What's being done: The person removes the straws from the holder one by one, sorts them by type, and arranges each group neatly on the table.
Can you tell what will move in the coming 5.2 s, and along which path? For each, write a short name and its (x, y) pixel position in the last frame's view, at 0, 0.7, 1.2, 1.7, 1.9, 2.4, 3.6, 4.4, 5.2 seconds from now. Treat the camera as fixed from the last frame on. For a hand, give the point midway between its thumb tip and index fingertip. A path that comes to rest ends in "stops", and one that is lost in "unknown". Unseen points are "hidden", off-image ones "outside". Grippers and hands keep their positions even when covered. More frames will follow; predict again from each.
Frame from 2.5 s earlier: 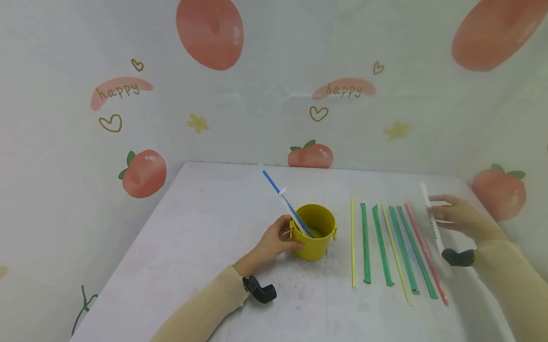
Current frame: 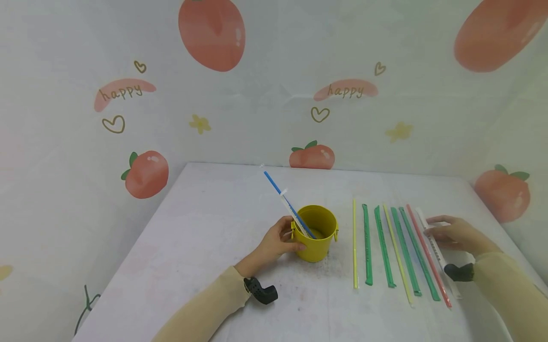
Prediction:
blue straw: (289, 205) (289, 205) (289, 205) (289, 205) (289, 205) (289, 205) (289, 206) (312, 178) (391, 130)

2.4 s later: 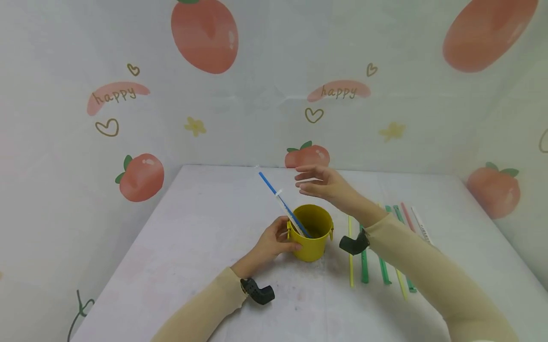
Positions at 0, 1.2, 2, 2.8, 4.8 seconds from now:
blue straw: (284, 205) (285, 206) (307, 178) (383, 129) (444, 241)
right hand: (297, 179) (281, 204) (303, 169) (387, 113) (437, 219)

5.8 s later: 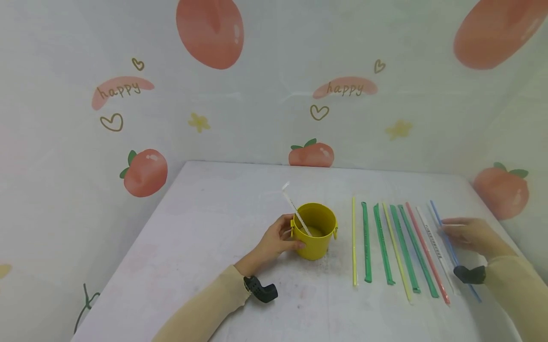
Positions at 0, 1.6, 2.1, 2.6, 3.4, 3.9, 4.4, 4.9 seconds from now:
right hand: (443, 228) (438, 232) (439, 230) (426, 194) (344, 157) (293, 190) (286, 201) (288, 207)

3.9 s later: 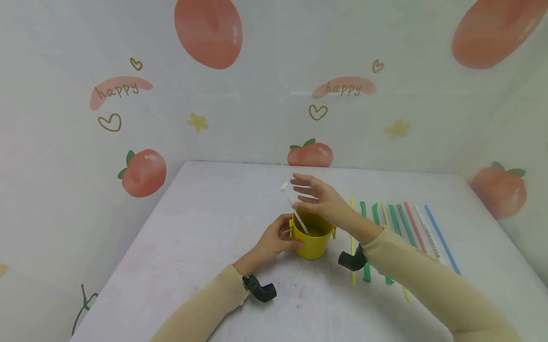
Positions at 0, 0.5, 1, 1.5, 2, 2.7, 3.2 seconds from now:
thin white wrapped straw: (295, 212) (296, 213) (294, 213) (293, 215) (293, 214) (306, 203) hidden
right hand: (292, 190) (285, 201) (286, 207) (287, 210) (287, 211) (299, 186) unknown

